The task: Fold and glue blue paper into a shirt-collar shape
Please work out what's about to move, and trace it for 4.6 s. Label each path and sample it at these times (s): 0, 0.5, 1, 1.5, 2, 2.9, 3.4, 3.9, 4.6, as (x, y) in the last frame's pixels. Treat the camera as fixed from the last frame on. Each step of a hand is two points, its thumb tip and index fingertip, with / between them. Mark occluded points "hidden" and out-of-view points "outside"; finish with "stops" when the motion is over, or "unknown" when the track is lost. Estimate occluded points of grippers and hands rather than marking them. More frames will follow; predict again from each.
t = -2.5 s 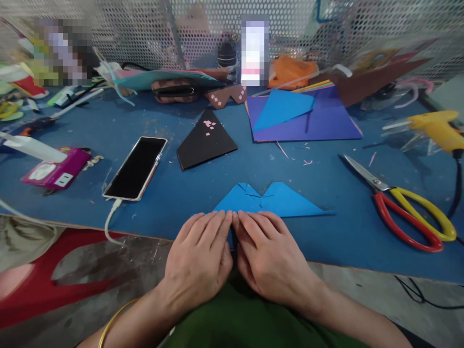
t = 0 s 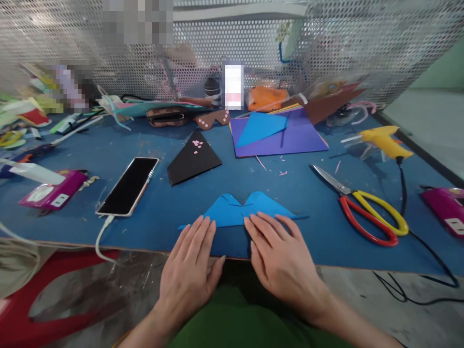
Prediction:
folded blue paper with notched top: (243, 212) (243, 213) (243, 214) (242, 214) (242, 214) (235, 207) (233, 207) (237, 207) (233, 207)
left hand: (220, 253)/(216, 224) (217, 252)/(212, 225) (187, 250)/(189, 224) (199, 237)/(208, 226) (200, 231)/(208, 229) (192, 236)/(193, 238) (193, 236)/(191, 239) (192, 240)/(194, 244) (191, 236)/(189, 246)
right hand: (251, 243)/(243, 220) (304, 237)/(296, 215) (304, 238)/(296, 215) (301, 236)/(295, 216) (275, 227)/(274, 215) (209, 232)/(206, 236) (209, 231)/(207, 234) (213, 233)/(211, 241) (213, 233)/(213, 241)

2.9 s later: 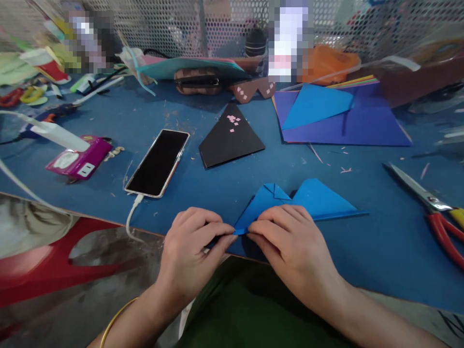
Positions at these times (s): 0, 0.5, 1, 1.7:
left hand: (232, 230)/(234, 233) (233, 231)/(231, 233) (232, 235)/(236, 240) (231, 231)/(229, 242)
right hand: (254, 230)/(249, 233) (255, 229)/(252, 231) (259, 232)/(258, 241) (259, 231)/(259, 241)

